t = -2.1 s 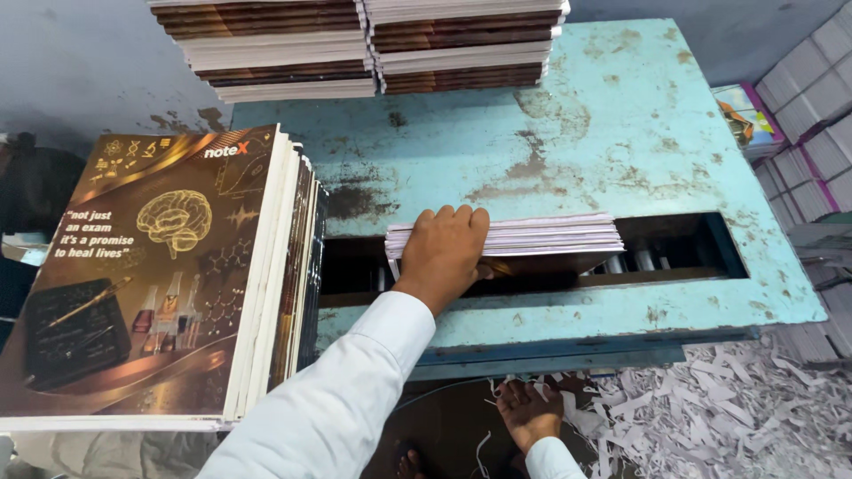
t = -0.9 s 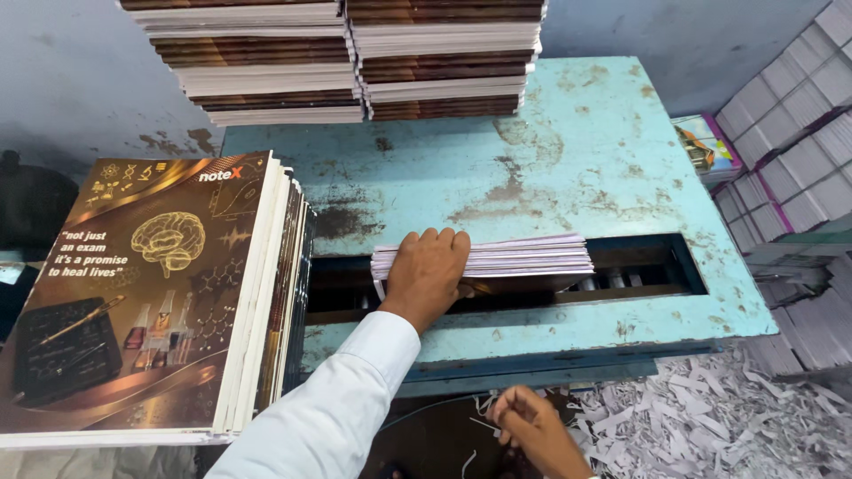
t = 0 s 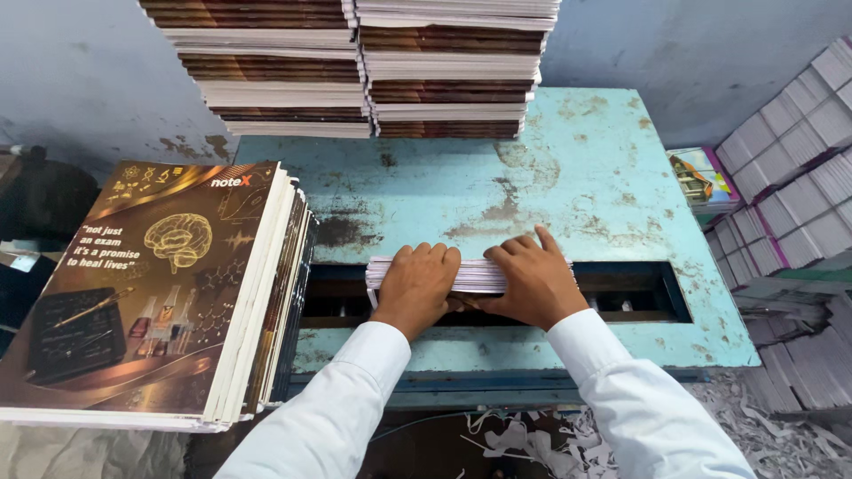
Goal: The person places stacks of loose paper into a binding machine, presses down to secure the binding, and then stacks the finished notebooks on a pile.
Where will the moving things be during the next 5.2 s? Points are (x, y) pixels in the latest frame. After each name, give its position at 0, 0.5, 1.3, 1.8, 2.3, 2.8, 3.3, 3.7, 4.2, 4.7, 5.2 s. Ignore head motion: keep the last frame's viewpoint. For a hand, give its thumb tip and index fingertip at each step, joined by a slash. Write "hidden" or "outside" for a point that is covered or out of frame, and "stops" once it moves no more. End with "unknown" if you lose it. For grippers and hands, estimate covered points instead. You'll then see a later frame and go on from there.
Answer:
right hand: (480, 304)/(488, 252) (480, 306)/(503, 268) stops

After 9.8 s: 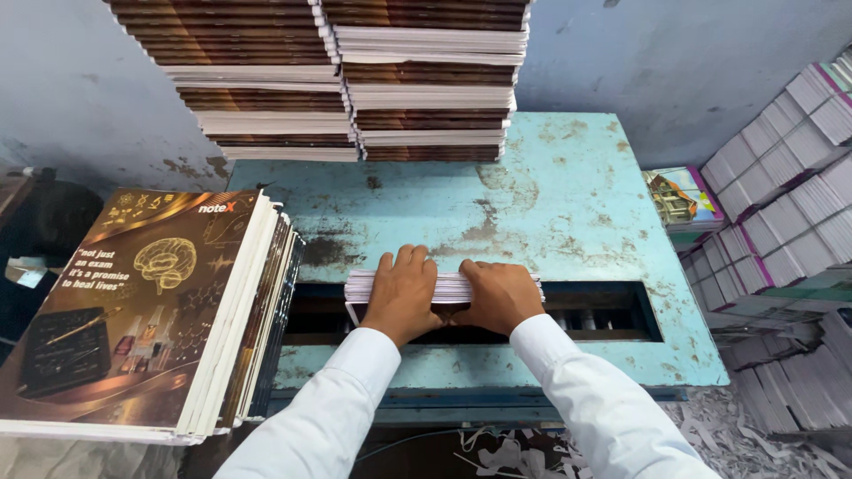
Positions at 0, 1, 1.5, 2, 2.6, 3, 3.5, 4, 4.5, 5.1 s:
bundle of brown noteX notebooks: (445, 290) (465, 296) (479, 316) (444, 305) (346, 292) (184, 282) (136, 299) (136, 303) (129, 300) (109, 263)
left hand: (441, 318)/(429, 273) (450, 298)/(445, 277) (456, 283)/(462, 276) (396, 267)/(394, 223) (253, 236)/(261, 258) (92, 235)/(109, 249) (58, 257)/(78, 270) (62, 261)/(79, 275) (132, 239)/(96, 201) (364, 242)/(354, 212)
right hand: (450, 318)/(473, 282) (490, 327)/(502, 288) (493, 272)/(483, 301) (502, 278)/(473, 288) (428, 261)/(405, 258) (261, 282)/(262, 241) (184, 298)/(199, 271) (169, 315)/(219, 292) (234, 299)/(261, 289) (418, 300)/(425, 290)

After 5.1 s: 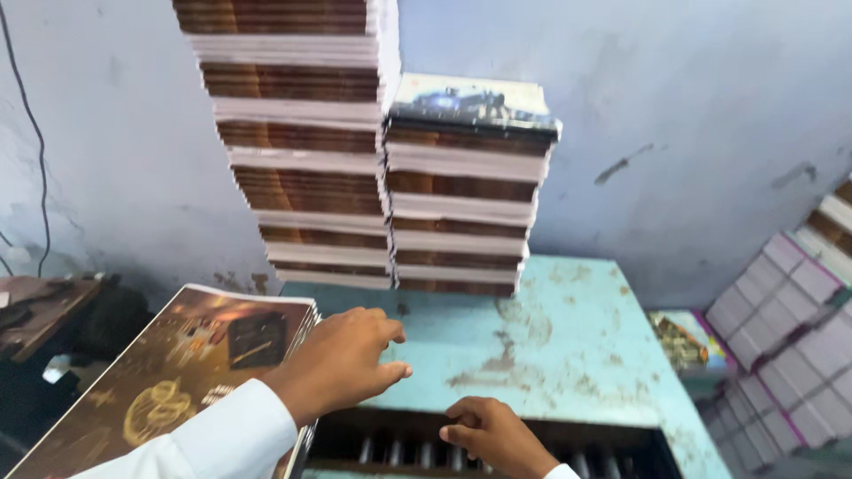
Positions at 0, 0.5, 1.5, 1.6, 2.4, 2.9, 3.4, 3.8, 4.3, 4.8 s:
bundle of notebooks with blue-and-white face cover: (473, 113) (473, 113) (465, 111) (466, 109) (491, 116) (497, 133) (513, 188) (512, 286) (503, 391) (501, 434)
left hand: (406, 373)/(397, 343) (440, 240)/(427, 221) (373, 158)/(362, 137) (373, 159)/(363, 138) (410, 152)/(413, 148) (418, 128)/(411, 150) (438, 213)/(428, 221) (422, 330)/(414, 295) (403, 430)/(401, 385) (407, 457)/(404, 421)
right hand: (443, 432)/(448, 421) (490, 318)/(494, 310) (537, 155)/(541, 146) (536, 154)/(540, 145) (571, 119)/(564, 137) (576, 145)/(574, 157) (592, 231)/(577, 223) (581, 346)/(569, 315) (563, 443)/(561, 404) (563, 468)/(561, 431)

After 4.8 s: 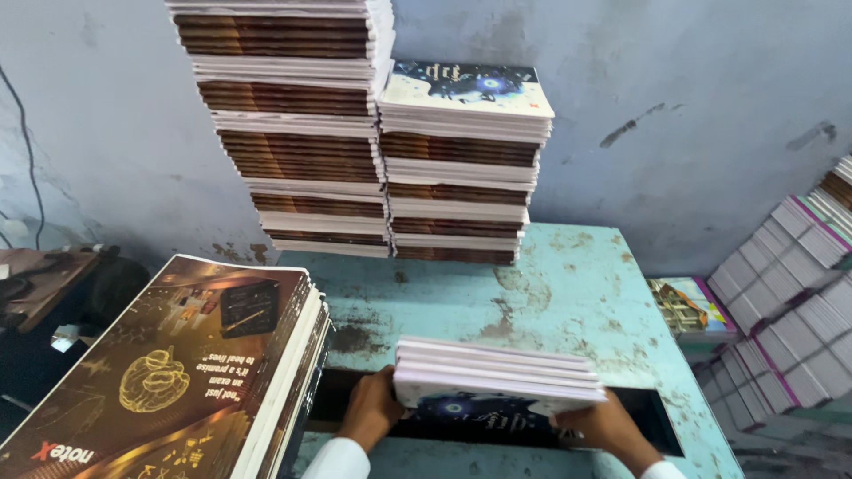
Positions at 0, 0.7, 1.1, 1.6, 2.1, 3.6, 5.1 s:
bundle of notebooks with blue-and-white face cover: (495, 390) (484, 390) (484, 393) (479, 395) stops
left hand: (404, 411)/(402, 379) (414, 396)/(390, 338) (413, 397)/(404, 341) (409, 396)/(410, 356) (452, 421)/(450, 354) (443, 397)/(453, 373) (441, 401)/(451, 382)
right hand: (556, 423)/(556, 389) (565, 411)/(568, 353) (557, 404)/(557, 360) (556, 412)/(545, 373) (556, 410)/(548, 377) outside outside

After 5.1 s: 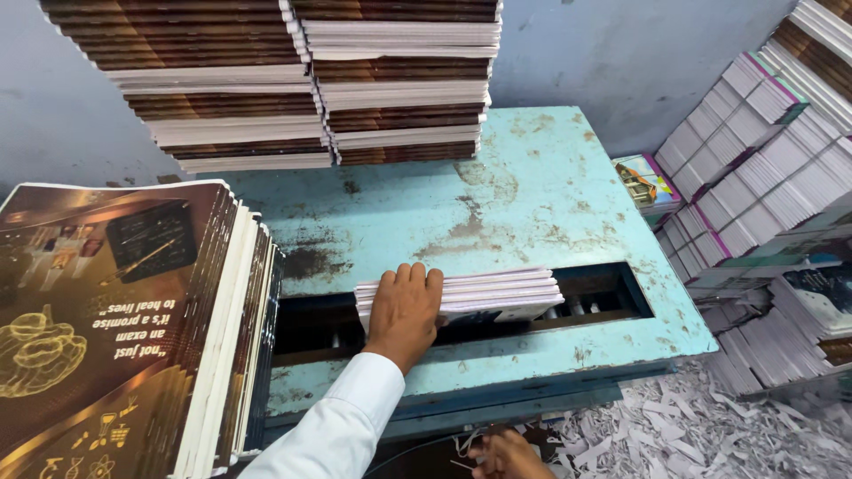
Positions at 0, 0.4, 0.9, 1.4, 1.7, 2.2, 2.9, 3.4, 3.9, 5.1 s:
left hand: (422, 308)/(431, 288) (426, 313)/(433, 290) (433, 316)/(435, 291) (430, 316)/(435, 290) (432, 315)/(437, 290) (431, 313)/(436, 289) (442, 313)/(444, 276) (441, 314)/(440, 271) (443, 315)/(438, 285) (439, 312)/(438, 280)
right hand: (487, 443)/(480, 437) (478, 379)/(480, 379) (465, 333)/(468, 266) (463, 326)/(468, 278) (460, 326)/(469, 277) (459, 325)/(474, 285) (463, 317)/(477, 281) stops

